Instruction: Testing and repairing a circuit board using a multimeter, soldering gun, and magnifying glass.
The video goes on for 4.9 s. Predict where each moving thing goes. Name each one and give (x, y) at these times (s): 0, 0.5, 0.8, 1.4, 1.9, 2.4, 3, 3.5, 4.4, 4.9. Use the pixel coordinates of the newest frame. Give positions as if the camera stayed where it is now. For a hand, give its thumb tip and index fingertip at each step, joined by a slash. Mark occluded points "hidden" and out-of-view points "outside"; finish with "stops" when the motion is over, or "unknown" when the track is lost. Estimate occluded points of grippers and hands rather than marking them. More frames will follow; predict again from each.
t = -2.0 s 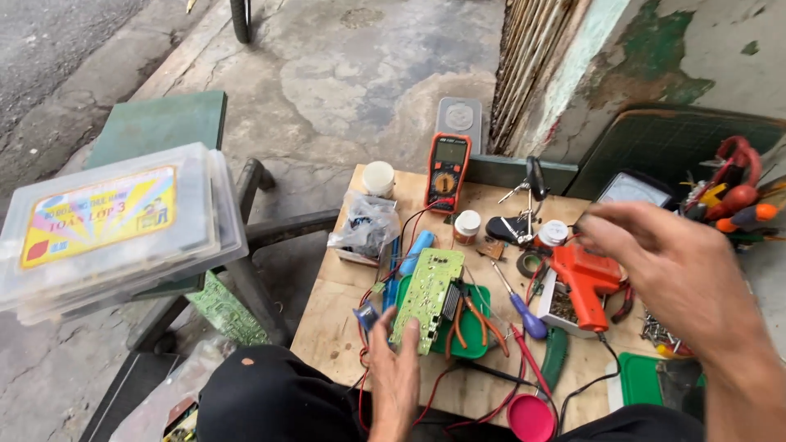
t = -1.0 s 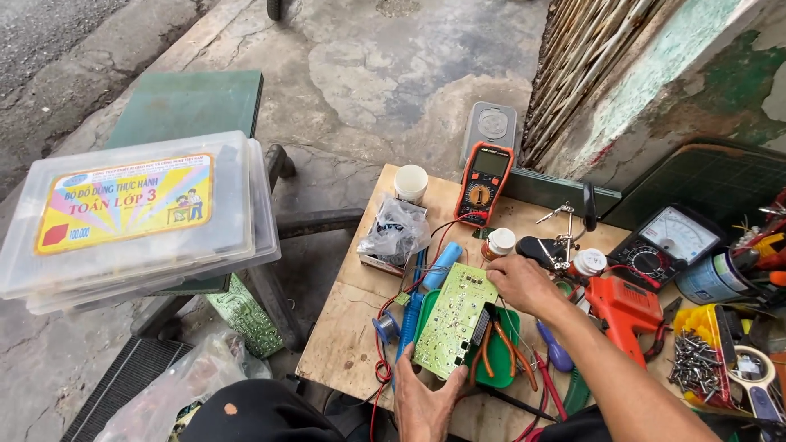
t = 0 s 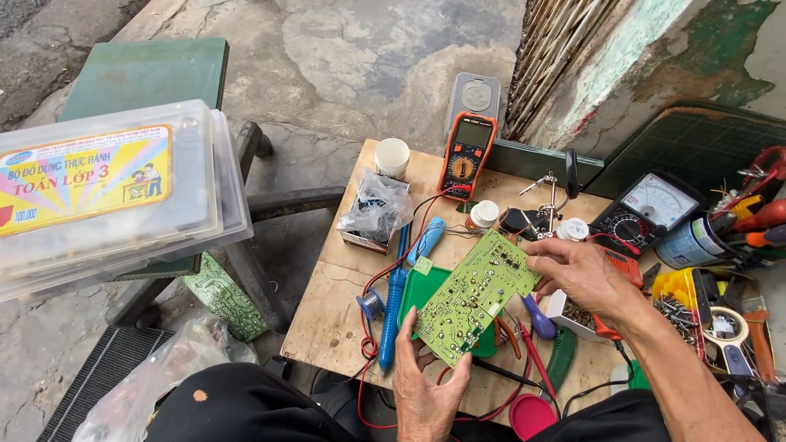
left hand: (466, 356)/(411, 308) (467, 357)/(410, 307) (465, 355)/(409, 307) (456, 351)/(398, 306) (459, 356)/(402, 309) (459, 359)/(406, 310) (459, 359)/(408, 311) (462, 365)/(411, 315) (464, 364)/(417, 316) (473, 365)/(429, 312)
right hand: (528, 261)/(516, 257) (527, 262)/(515, 265) (523, 261)/(514, 262) (526, 260)/(516, 256) (512, 269)/(520, 269) (508, 266)/(523, 274) (502, 264)/(523, 277) (501, 265)/(524, 276) (499, 267)/(524, 279) (506, 246)/(519, 267)

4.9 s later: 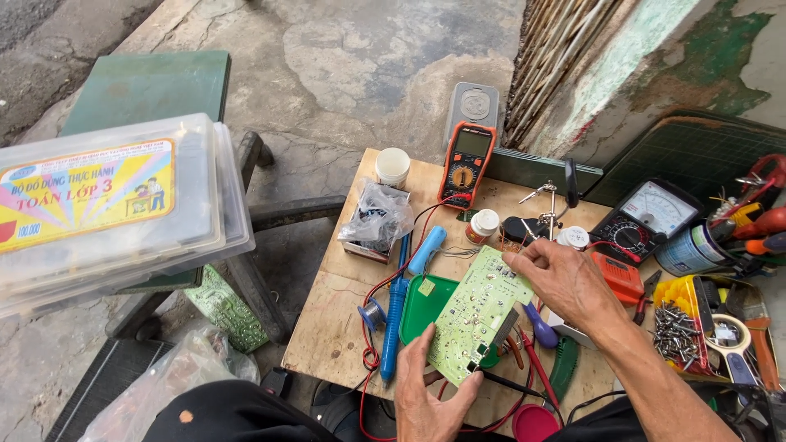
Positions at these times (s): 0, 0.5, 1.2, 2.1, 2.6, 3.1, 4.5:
green and beige circuit board: (476, 314) (413, 286) (429, 290) (440, 317) stops
left hand: (476, 376)/(431, 323) (377, 335)/(415, 338) (394, 323)/(426, 327) (402, 339)/(431, 344) (468, 367)/(451, 336) (475, 360)/(477, 340) (475, 354)/(479, 350)
right hand: (508, 256)/(521, 277) (559, 213)/(542, 241) (510, 267)/(514, 274) (483, 327)/(483, 331) (488, 330)/(492, 319) (487, 340)/(489, 324) (491, 361)/(493, 335)

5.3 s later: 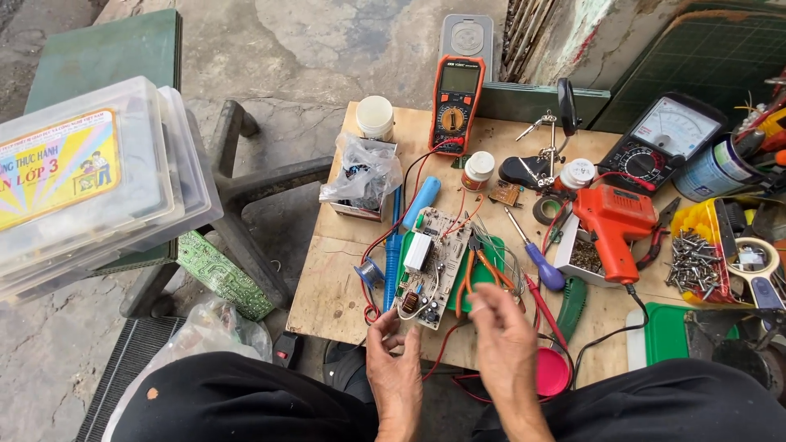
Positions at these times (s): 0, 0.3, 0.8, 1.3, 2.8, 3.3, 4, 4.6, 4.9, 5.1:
left hand: (414, 327)/(399, 312) (416, 320)/(402, 307) (414, 317)/(406, 309) (424, 323)/(426, 321) (425, 323)/(427, 326) (425, 323)/(426, 326) (423, 324)/(425, 322) (393, 308)/(400, 302) (398, 312)/(403, 306) (397, 315)/(403, 309)
right hand: (474, 306)/(473, 290) (460, 316)/(454, 307) (446, 320)/(440, 317) (443, 325)/(436, 314) (439, 330)/(439, 320) (439, 329)/(439, 320) (438, 329)/(440, 322) (443, 306)/(450, 296) (437, 295)/(439, 288) (434, 295)/(440, 292)

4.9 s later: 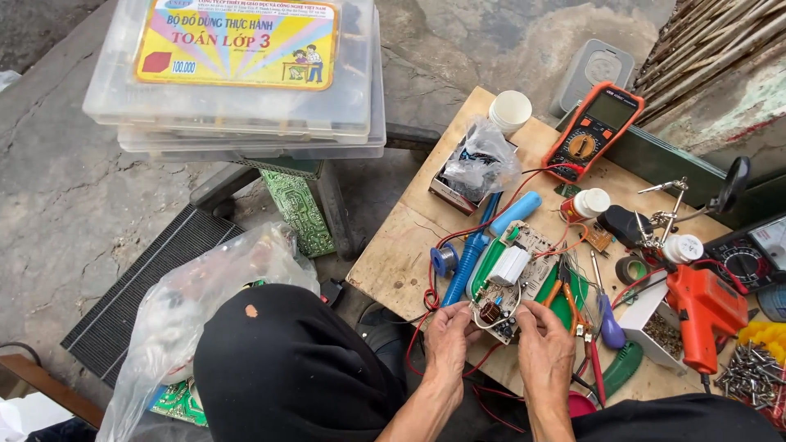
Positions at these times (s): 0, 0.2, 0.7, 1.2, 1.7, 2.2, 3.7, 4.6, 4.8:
green and beige circuit board: (512, 282) (514, 284) (514, 286) (520, 286) (519, 282) (536, 278) (488, 273) (548, 230) (609, 177)
left hand: (468, 308)/(471, 304) (465, 311)/(470, 307) (469, 319)/(473, 305) (499, 280)/(496, 276) (550, 271)/(516, 254) (531, 280)/(519, 272) (498, 274)/(456, 250) (551, 211)/(529, 199) (622, 154)/(599, 146)
right hand: (520, 310)/(518, 303) (514, 307)/(515, 306) (522, 310)/(520, 308) (528, 337)/(520, 341) (512, 338)/(505, 339) (550, 343)/(541, 335) (742, 359)/(697, 348) unknown

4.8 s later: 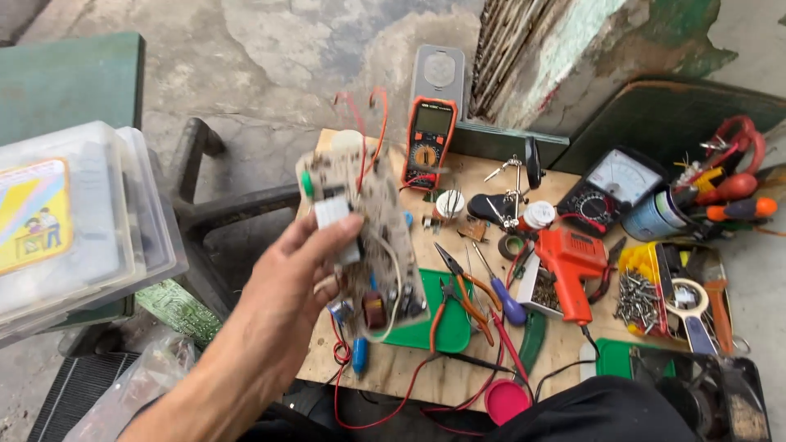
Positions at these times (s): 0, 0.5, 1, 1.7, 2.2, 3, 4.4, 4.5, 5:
green and beige circuit board: (365, 242) (357, 238) (327, 235) (354, 232) (377, 225) (447, 278) (411, 308) (411, 307) (418, 302)
magnifying glass with cream rim and blue handle: (691, 314) (691, 314) (691, 314) (691, 314) (688, 316) hidden (404, 336) (396, 340) (393, 342)
left hand: (356, 226)/(355, 211) (338, 218)/(347, 214) (300, 213)/(303, 210) (337, 204)/(335, 208) (366, 199)/(360, 205) (447, 268)/(418, 253) (410, 325)/(390, 314) (413, 337)/(393, 320) (426, 373)/(407, 356)

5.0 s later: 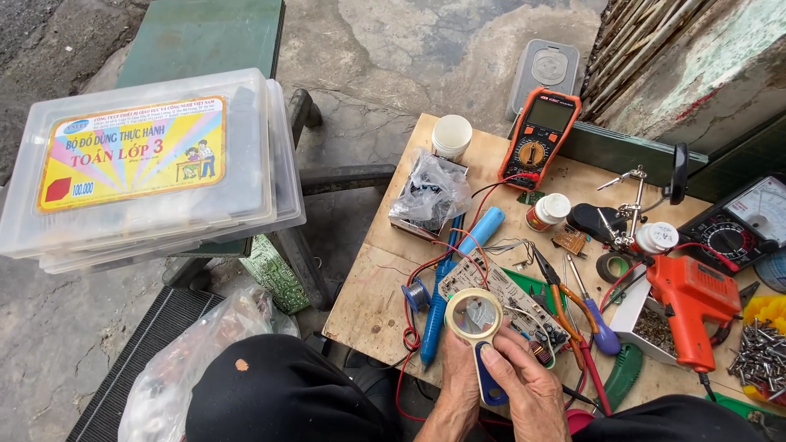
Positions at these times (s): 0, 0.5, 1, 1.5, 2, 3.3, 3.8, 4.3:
green and beige circuit board: (504, 307) (504, 311) (493, 313) (489, 313) (490, 312) (491, 314) (498, 322) (514, 311)
magnifying glass with cream rim and blue handle: (481, 343) (490, 341) (500, 318) (491, 323) (492, 326) (494, 329) (542, 328) outside
left hand: (504, 384)/(483, 361) (506, 325)/(481, 308) (500, 325)/(477, 306) (496, 324)/(470, 295) (495, 325)/(471, 296) (497, 327)/(474, 298) (495, 323)/(472, 304) (538, 323)/(551, 271)
right hand: (486, 351)/(481, 330) (496, 349)/(494, 330) (511, 321)/(502, 312) (495, 323)/(488, 311) (496, 328)/(490, 313) (498, 333)/(490, 318) (551, 336)/(550, 316) outside

